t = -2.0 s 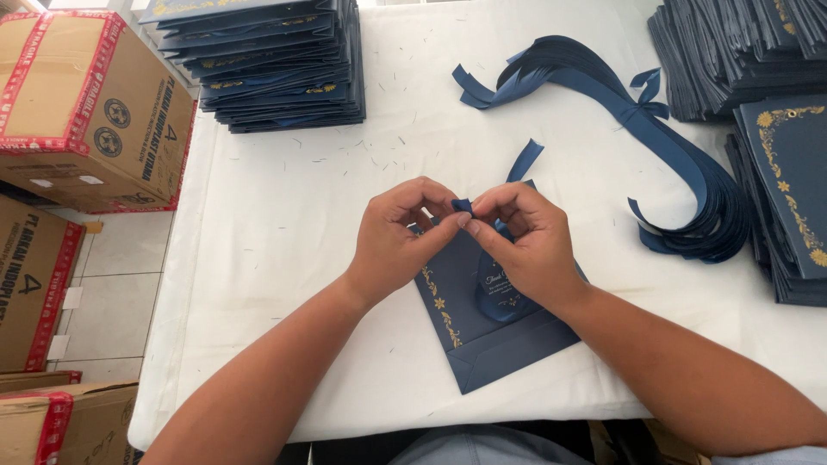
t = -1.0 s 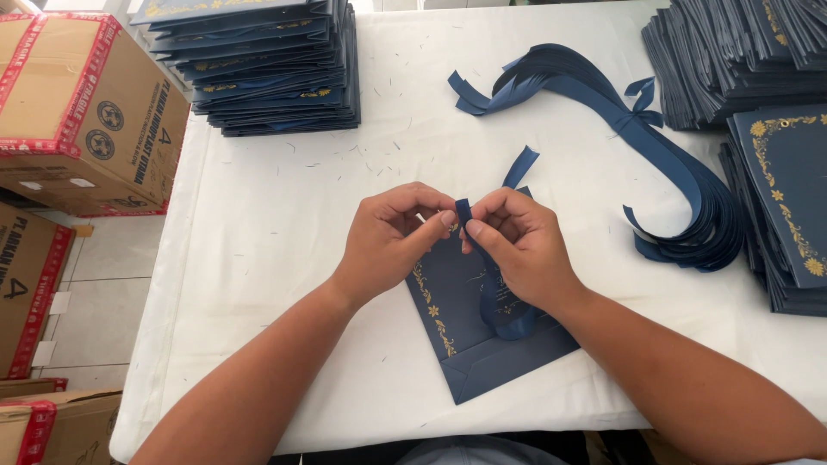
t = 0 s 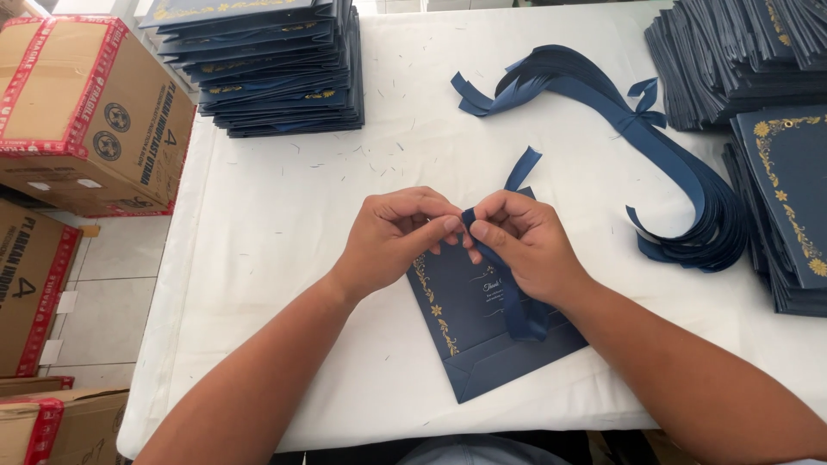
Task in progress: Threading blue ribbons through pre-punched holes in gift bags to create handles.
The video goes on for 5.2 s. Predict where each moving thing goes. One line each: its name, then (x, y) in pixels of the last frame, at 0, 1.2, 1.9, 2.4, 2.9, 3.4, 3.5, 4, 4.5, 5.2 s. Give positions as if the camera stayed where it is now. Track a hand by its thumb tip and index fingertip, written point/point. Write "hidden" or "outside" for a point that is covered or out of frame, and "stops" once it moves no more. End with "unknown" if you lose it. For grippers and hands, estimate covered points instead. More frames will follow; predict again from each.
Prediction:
navy gift bag with gold floral border: (491, 301) (491, 301) (491, 301) (491, 301) (491, 301) (491, 301) (491, 295) (496, 303) (507, 297) (508, 290)
single blue satin ribbon: (510, 294) (513, 304) (531, 310) (526, 305) (522, 298) (516, 299) (517, 300) (523, 311) (502, 280) (528, 241)
left hand: (460, 220)/(465, 216) (471, 234)/(470, 227) (457, 239)/(453, 236) (462, 220)/(459, 223) (461, 214)/(456, 219) (452, 230)/(434, 186) (440, 244)/(423, 203) (433, 254)/(437, 249) (425, 248)/(451, 246) (436, 253)/(450, 243)
right hand: (471, 221)/(467, 230) (467, 243)/(466, 239) (459, 248)/(459, 246) (468, 221)/(469, 224) (467, 215)/(461, 219) (470, 219)/(472, 224) (464, 227)/(469, 230) (458, 243)/(462, 246) (453, 252)/(462, 257) (452, 255)/(458, 261)

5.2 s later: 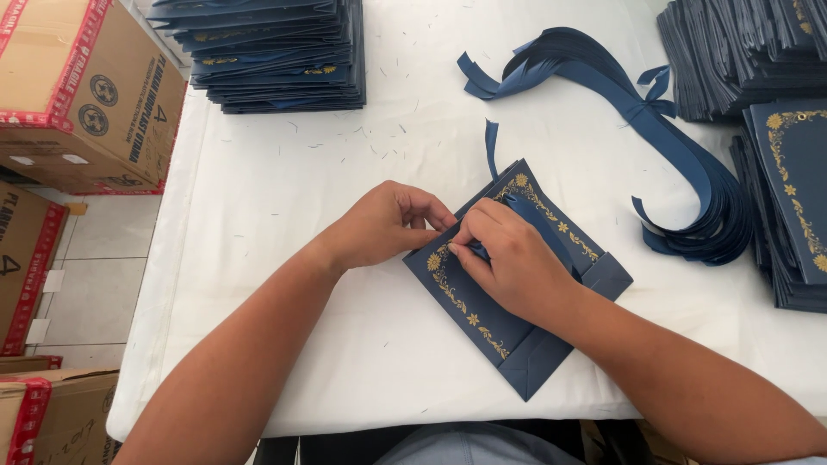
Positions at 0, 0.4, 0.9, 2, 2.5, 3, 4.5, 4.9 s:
navy gift bag with gold floral border: (517, 279) (513, 276) (521, 275) (430, 333) (441, 328) (442, 328) (506, 338) (506, 339)
single blue satin ribbon: (538, 230) (538, 227) (526, 256) (451, 325) (444, 273) (446, 276) (470, 289) (470, 291)
left hand: (441, 240)/(456, 230) (432, 242)/(448, 227) (437, 245)/(452, 231) (434, 218)/(440, 202) (413, 187)/(415, 157) (438, 239)/(435, 223) (465, 237)/(454, 250) (429, 236)/(398, 250)
right hand: (458, 242)/(464, 248) (450, 243)/(457, 247) (454, 242)/(458, 219) (514, 247)/(510, 247) (513, 188)/(514, 179) (508, 241)/(483, 234) (491, 206)/(505, 207) (482, 213)/(516, 221)

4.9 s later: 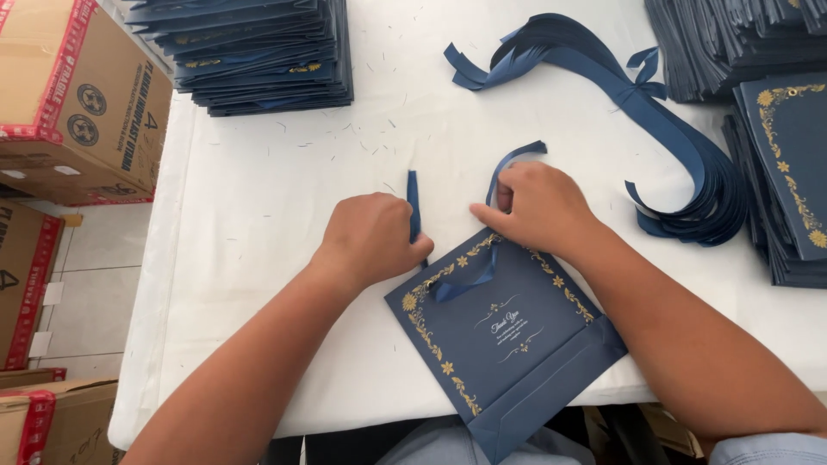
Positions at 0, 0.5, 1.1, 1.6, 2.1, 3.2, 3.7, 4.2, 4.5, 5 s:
navy gift bag with gold floral border: (505, 331) (467, 329) (456, 329) (460, 329) (459, 321) stops
single blue satin ribbon: (467, 284) (448, 254) (443, 253) (446, 248) (438, 241) (445, 182) (440, 174) (447, 195) stops
left hand: (423, 231)/(393, 246) (399, 180)/(392, 189) (404, 201)/(393, 207) (419, 186)/(397, 192) (410, 124)/(412, 134) (445, 116)/(444, 109) (418, 104)/(438, 98) (433, 154)/(438, 128) (434, 150)/(438, 124) (440, 154)/(447, 127)
right hand: (476, 205)/(510, 212) (465, 200)/(474, 197) (454, 230)/(476, 229) (459, 203)/(474, 211) (448, 156)/(459, 160) (450, 124)/(453, 137) (448, 128)/(443, 132) (437, 147)/(437, 150) stops

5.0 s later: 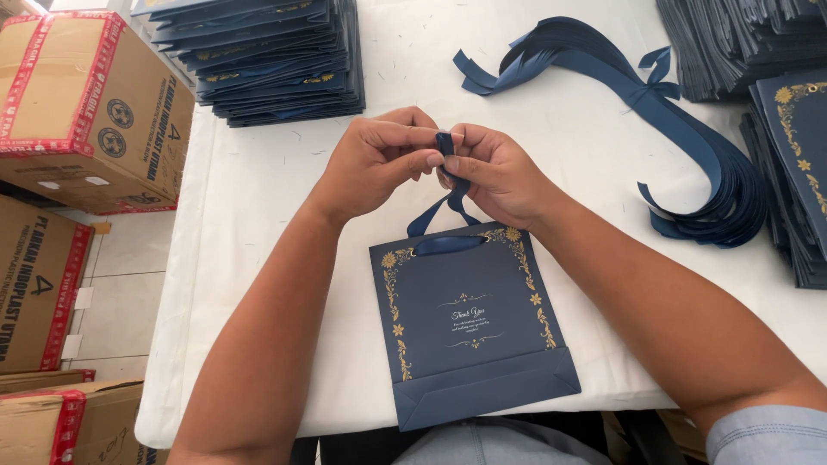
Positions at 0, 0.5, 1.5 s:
navy gift bag with gold floral border: (469, 319) (469, 319) (457, 280)
single blue satin ribbon: (455, 198) (455, 190) (426, 141)
left hand: (447, 159)/(453, 133) (450, 134)/(451, 128) (383, 77)/(393, 90)
right hand: (442, 157)/(447, 156) (450, 143)/(453, 132) (438, 160)/(432, 188)

